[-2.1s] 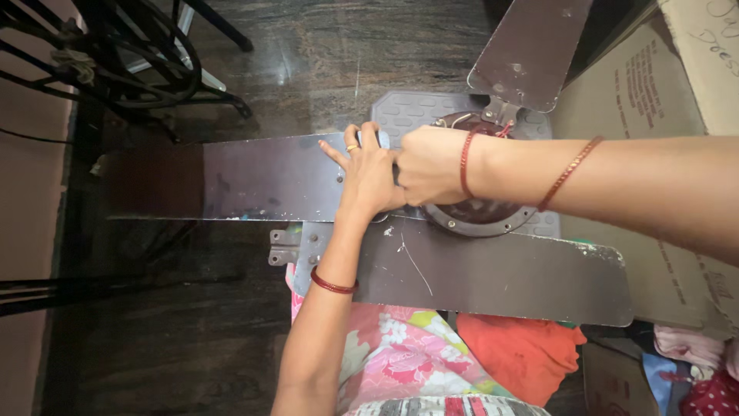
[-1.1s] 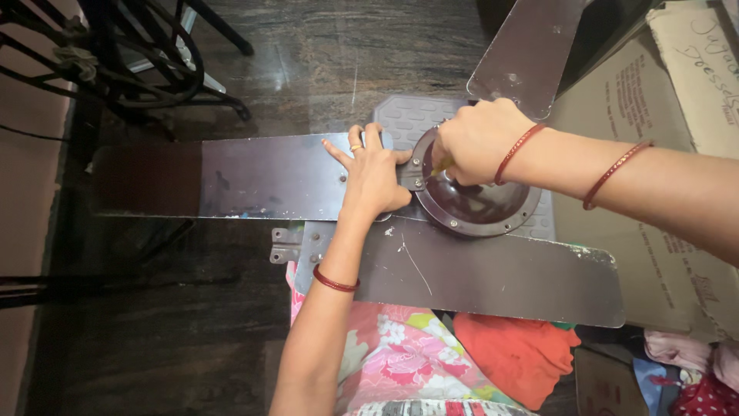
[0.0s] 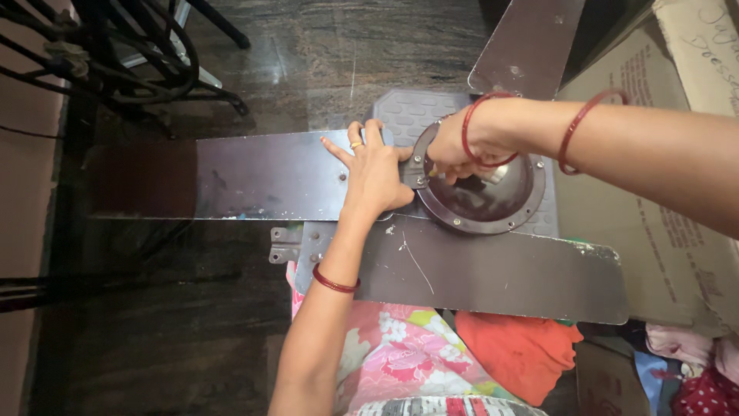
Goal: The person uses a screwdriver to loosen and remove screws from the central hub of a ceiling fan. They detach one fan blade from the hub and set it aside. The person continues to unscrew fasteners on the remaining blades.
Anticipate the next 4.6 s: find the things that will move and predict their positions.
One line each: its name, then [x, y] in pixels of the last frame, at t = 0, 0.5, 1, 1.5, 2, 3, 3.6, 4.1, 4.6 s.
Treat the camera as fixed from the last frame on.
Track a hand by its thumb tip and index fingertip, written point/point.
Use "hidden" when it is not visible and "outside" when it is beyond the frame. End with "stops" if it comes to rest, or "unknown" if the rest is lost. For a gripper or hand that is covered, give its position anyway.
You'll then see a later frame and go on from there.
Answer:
left hand: [401, 193]/[412, 156] [401, 196]/[411, 164] [401, 196]/[402, 173] [403, 196]/[409, 160] stops
right hand: [443, 171]/[451, 184] [465, 169]/[456, 165] [436, 187]/[424, 168] [458, 188]/[450, 177] [457, 182]/[446, 174] [441, 171]/[456, 169] [448, 186]/[450, 170] [452, 184]/[442, 172] [456, 187]/[447, 172]

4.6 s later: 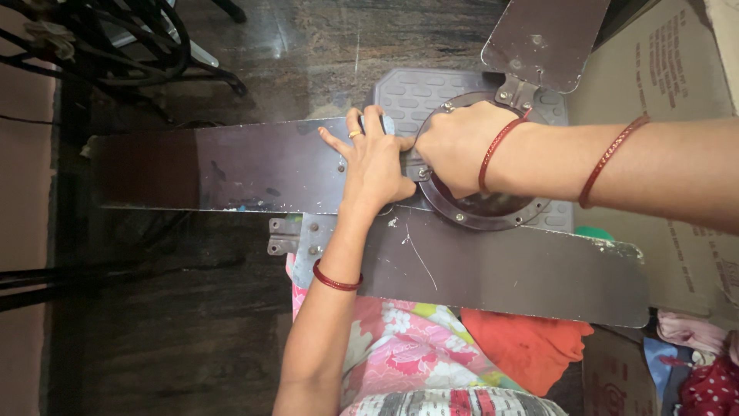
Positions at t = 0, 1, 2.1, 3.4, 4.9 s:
right hand: [463, 179]/[452, 162] [461, 164]/[476, 171] [469, 179]/[462, 163] [469, 164]/[479, 155] [445, 180]/[448, 171]

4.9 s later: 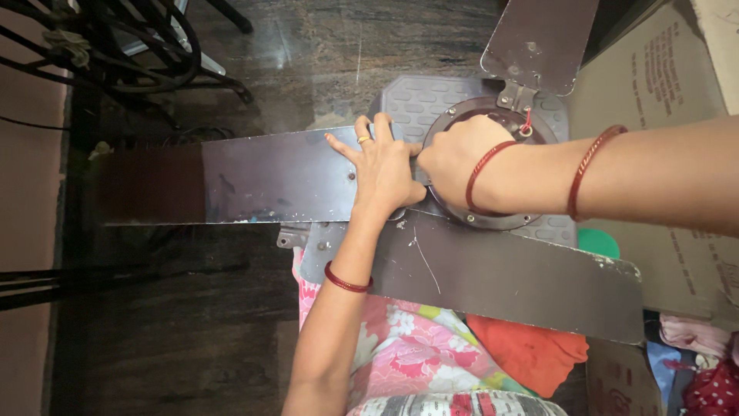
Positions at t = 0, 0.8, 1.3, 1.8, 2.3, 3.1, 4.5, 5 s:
yellow-handled screwdriver: hidden hidden hidden [453, 173] [467, 165] [469, 168] [452, 167] [452, 167]
right hand: [449, 183]/[451, 174] [482, 174]/[470, 153] [489, 163]/[484, 149] [483, 190]/[480, 172] [473, 179]/[473, 159] [479, 177]/[468, 167] [459, 160]/[458, 159] [462, 162]/[463, 157]

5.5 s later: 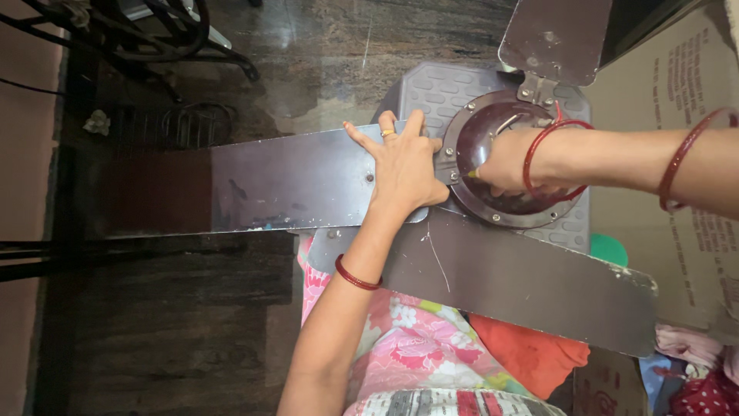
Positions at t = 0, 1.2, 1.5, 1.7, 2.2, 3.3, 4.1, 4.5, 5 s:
left hand: [431, 189]/[440, 154] [431, 189]/[438, 157] [432, 188]/[439, 155] [431, 188]/[439, 156] [431, 188]/[437, 156] [430, 191]/[428, 171] [431, 191]/[437, 161] [430, 192]/[431, 167] [428, 194]/[429, 168]
right hand: [486, 173]/[500, 196] [505, 180]/[508, 182] [494, 180]/[500, 174] [500, 180]/[492, 159] [515, 166]/[505, 145] [474, 176]/[488, 198] [497, 192]/[498, 186] [495, 185]/[498, 181] [492, 179]/[488, 170]

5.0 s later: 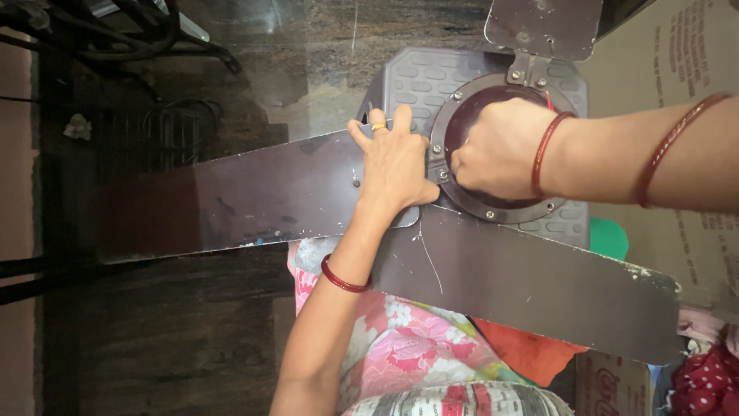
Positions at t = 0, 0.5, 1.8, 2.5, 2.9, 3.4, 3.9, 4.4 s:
yellow-handled screwdriver: [461, 171] [461, 172] [459, 134] [455, 140] [457, 140] [455, 139] [444, 144] [442, 147]
right hand: [484, 172]/[479, 162] [495, 175]/[468, 150] [476, 130]/[463, 128] [468, 136]/[491, 121] [472, 148]/[459, 141] [491, 143]/[493, 134] [481, 129]/[486, 125] [480, 133]/[477, 117]

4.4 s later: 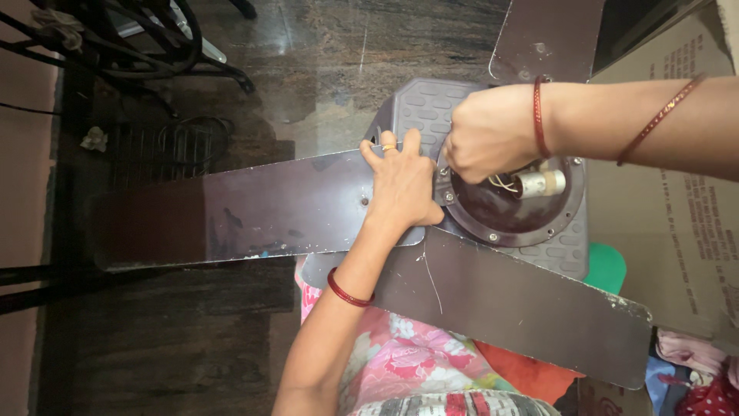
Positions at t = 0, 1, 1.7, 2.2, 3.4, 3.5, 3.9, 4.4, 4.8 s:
yellow-handled screwdriver: [448, 166] [457, 163] [460, 162] [454, 164] [494, 174] [499, 181] [505, 196] [513, 162] [471, 153]
left hand: [423, 210]/[422, 186] [421, 207]/[424, 182] [419, 204]/[430, 173] [418, 206]/[428, 177] [434, 202]/[447, 151] [439, 204]/[454, 166] [462, 200]/[459, 187] [432, 198]/[411, 116] [431, 210]/[428, 160]
right hand: [485, 155]/[482, 139] [474, 154]/[499, 158] [476, 175]/[487, 157] [466, 159]/[481, 149] [512, 173]/[507, 183] [521, 184]/[513, 184] [526, 195]/[509, 203] [533, 169]/[516, 164] [490, 146]/[487, 146]

